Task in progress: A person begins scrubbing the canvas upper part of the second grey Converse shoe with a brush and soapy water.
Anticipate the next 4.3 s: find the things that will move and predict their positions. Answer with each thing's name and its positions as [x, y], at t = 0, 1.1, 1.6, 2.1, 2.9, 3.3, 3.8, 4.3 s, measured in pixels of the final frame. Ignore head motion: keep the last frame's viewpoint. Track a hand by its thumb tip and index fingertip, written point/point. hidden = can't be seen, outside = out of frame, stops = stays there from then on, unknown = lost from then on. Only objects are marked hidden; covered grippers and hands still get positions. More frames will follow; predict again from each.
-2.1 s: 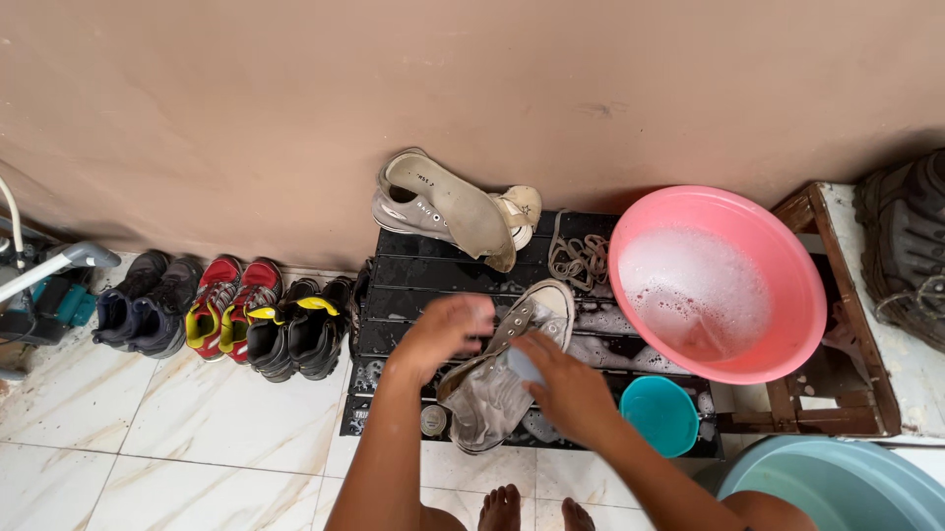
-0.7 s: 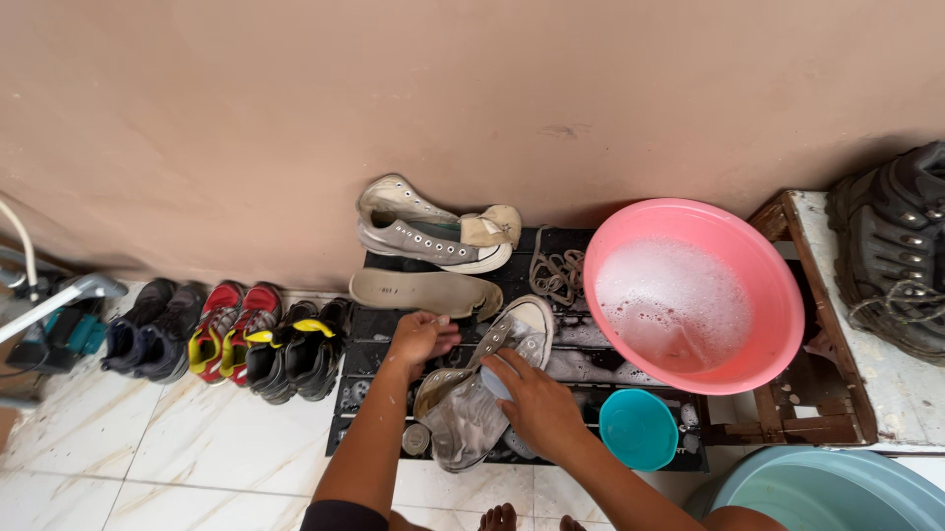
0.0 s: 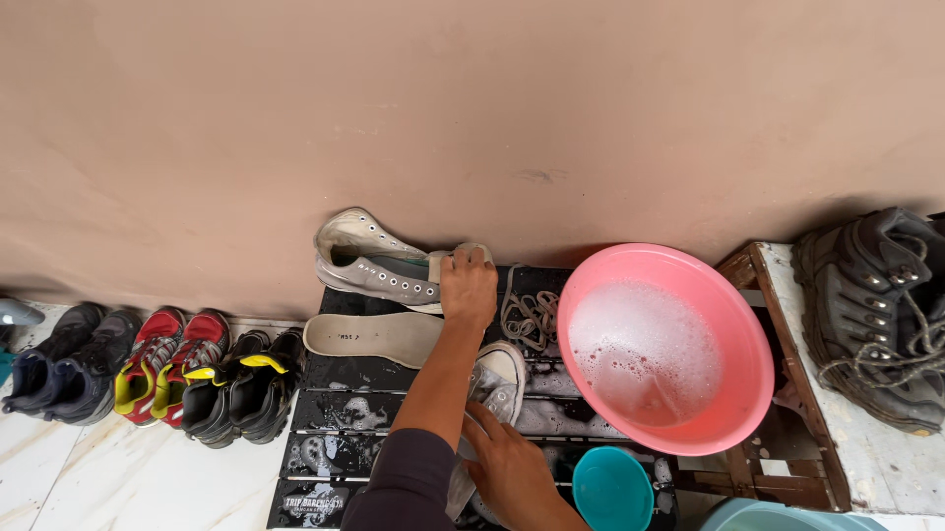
grey canvas high-top sneaker: [490, 406] [447, 439] [454, 434] [468, 417] [467, 421] [462, 430] [469, 420] [470, 420]
pale blue scrub brush: hidden [469, 422] [465, 444] [438, 492] [439, 497] [486, 419] [452, 462] [439, 491]
left hand: [482, 290]/[482, 277] [426, 423]/[403, 393] [428, 478]/[394, 414] [414, 460]/[404, 422] [408, 461]/[410, 432] [411, 459]/[408, 423] [412, 465]/[405, 427] [410, 455]/[403, 420]
right hand: [470, 468]/[456, 414] [466, 443]/[464, 395] [472, 473]/[470, 428] [440, 517]/[424, 474] [441, 519]/[424, 480] [492, 441]/[484, 406] [465, 486]/[453, 447] [440, 514]/[422, 473]

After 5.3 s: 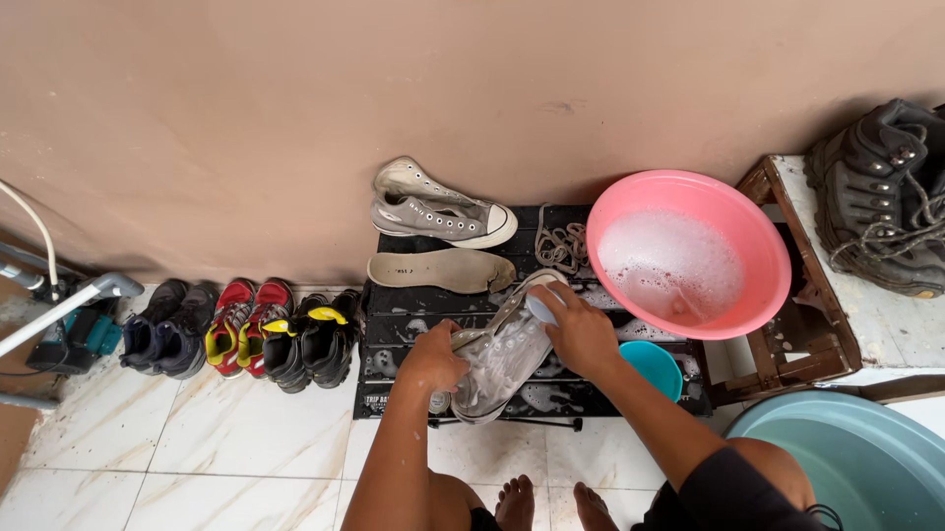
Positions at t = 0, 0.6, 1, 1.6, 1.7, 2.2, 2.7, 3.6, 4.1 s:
pale blue scrub brush: [540, 307] [528, 335] [508, 368] [550, 322] [521, 364] [533, 341] [540, 329] [622, 261] [633, 263]
left hand: [469, 368]/[460, 341] [472, 365]/[463, 336] [466, 369]/[458, 336] [466, 358]/[457, 336] [469, 362]/[458, 338] [460, 348]/[457, 334] [445, 345]/[442, 329] [459, 365]/[439, 341] [456, 373]/[444, 366]
right hand: [549, 329]/[531, 291] [538, 354]/[522, 328] [523, 385]/[503, 344] [554, 345]/[544, 306] [529, 383]/[516, 340] [536, 363]/[529, 324] [542, 353]/[533, 312] [616, 286]/[621, 238] [624, 279]/[635, 236]

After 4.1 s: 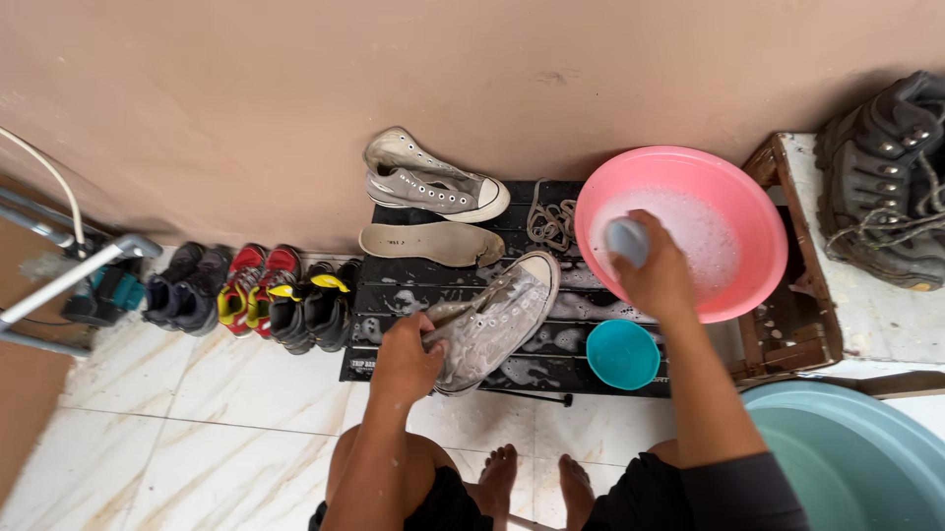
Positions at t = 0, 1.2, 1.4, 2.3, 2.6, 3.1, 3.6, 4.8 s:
grey canvas high-top sneaker: [493, 322] [508, 315] [501, 314] [493, 316] [503, 309] [505, 308] [505, 304] [496, 310]
pale blue scrub brush: [626, 240] [457, 354] [484, 326] [484, 327] [491, 326] [495, 324] [494, 314] [496, 321]
left hand: [443, 343]/[432, 337] [438, 358]/[456, 323] [439, 360]/[459, 323] [444, 359]/[458, 321] [449, 360]/[460, 321] [455, 357]/[462, 313] [451, 361]/[467, 311] [447, 357]/[461, 312]
right hand: [615, 257]/[630, 213] [443, 371]/[445, 327] [463, 354]/[466, 314] [480, 341]/[485, 305] [480, 341]/[493, 300] [486, 337]/[496, 297] [486, 324]/[498, 285] [490, 340]/[495, 298]

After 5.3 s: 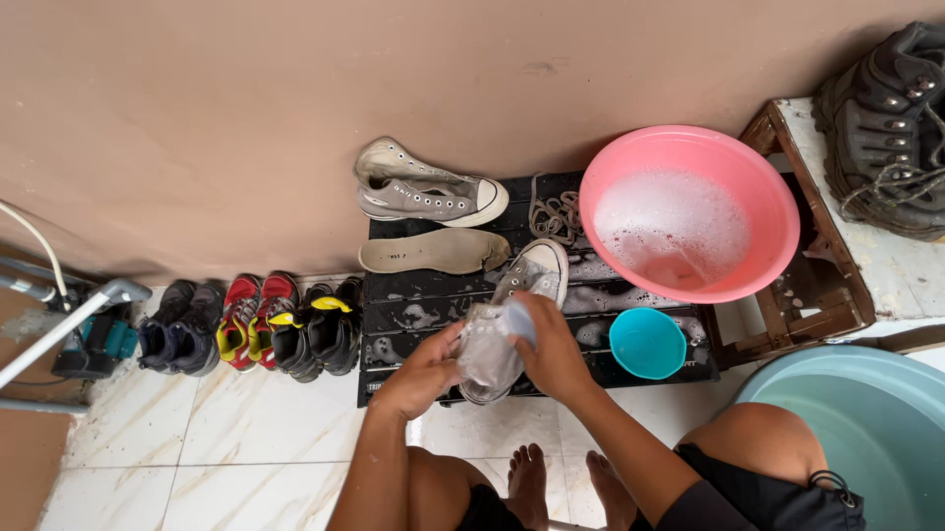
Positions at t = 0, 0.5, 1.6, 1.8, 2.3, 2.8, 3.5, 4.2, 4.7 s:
pale blue scrub brush: [518, 322] [514, 327] [491, 363] [497, 352] [490, 363] [490, 357] [509, 324] [531, 308] [531, 310]
right hand: [511, 338]/[517, 294] [506, 343]/[509, 300] [476, 392]/[484, 335] [485, 375]/[498, 323] [478, 389]/[480, 334] [476, 378]/[479, 325] [502, 338]/[502, 294] [531, 326]/[526, 284] [520, 330]/[528, 285]

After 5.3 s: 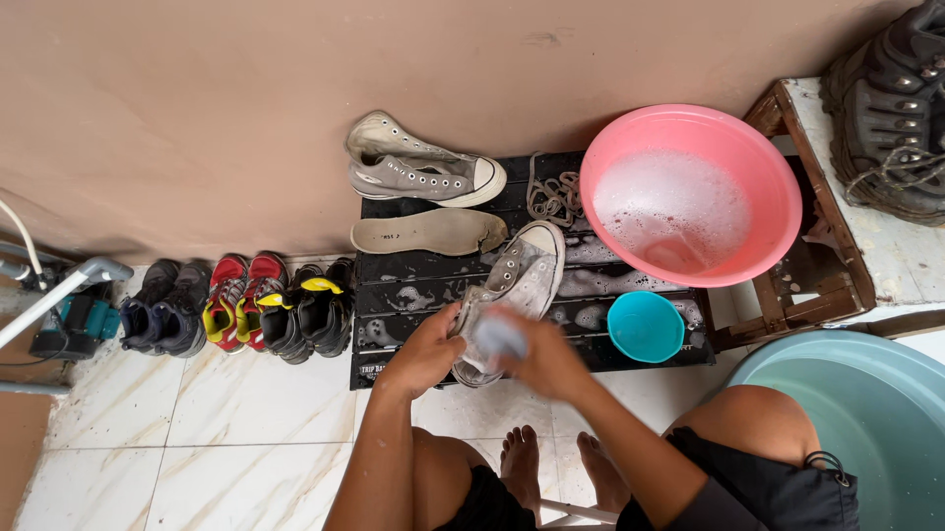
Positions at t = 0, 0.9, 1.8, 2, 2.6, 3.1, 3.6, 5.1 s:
pale blue scrub brush: [499, 338] [534, 295] [507, 323] [534, 289] [505, 346] [519, 328] [555, 370] [580, 282]
left hand: [471, 341]/[468, 296] [461, 335]/[453, 297] [464, 330]/[458, 298] [461, 328]/[453, 296] [458, 326]/[451, 296] [456, 323]/[450, 293] [448, 348]/[452, 295] [452, 346]/[456, 296]
right hand: [493, 362]/[484, 317] [528, 313]/[529, 273] [506, 349]/[494, 303] [532, 313]/[543, 273] [505, 375]/[490, 328] [521, 356]/[522, 315] [550, 394]/[540, 305] [572, 298]/[569, 233]

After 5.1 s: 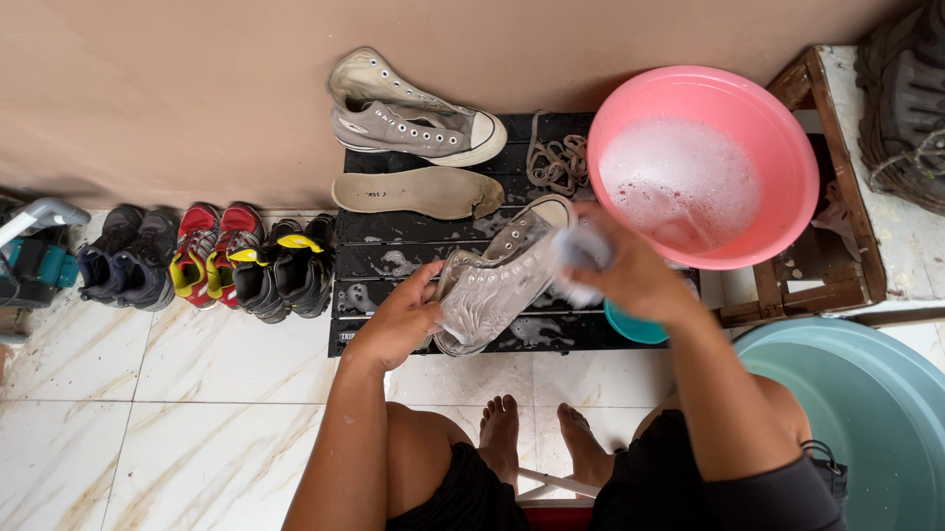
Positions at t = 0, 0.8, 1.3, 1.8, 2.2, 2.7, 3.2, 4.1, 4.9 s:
grey canvas high-top sneaker: [499, 280] [507, 268] [509, 265] [509, 266] [513, 265] [512, 262] [511, 266] stops
pale blue scrub brush: [580, 255] [479, 317] [480, 306] [480, 308] [477, 319] [476, 323] [476, 307] [487, 294] [502, 297]
left hand: [440, 315]/[445, 262] [435, 294]/[438, 267] [457, 304]/[457, 269] [448, 317]/[454, 265] [451, 317]/[457, 268] [445, 322]/[452, 261] [464, 312]/[449, 261] [464, 321]/[468, 256] [467, 308]/[455, 263]
right hand: [571, 272]/[572, 202] [467, 343]/[464, 288] [469, 327]/[474, 277] [468, 327]/[476, 276] [463, 344]/[462, 288] [464, 350]/[461, 292] [460, 337]/[463, 281] [486, 316]/[486, 272] [500, 318]/[499, 278]

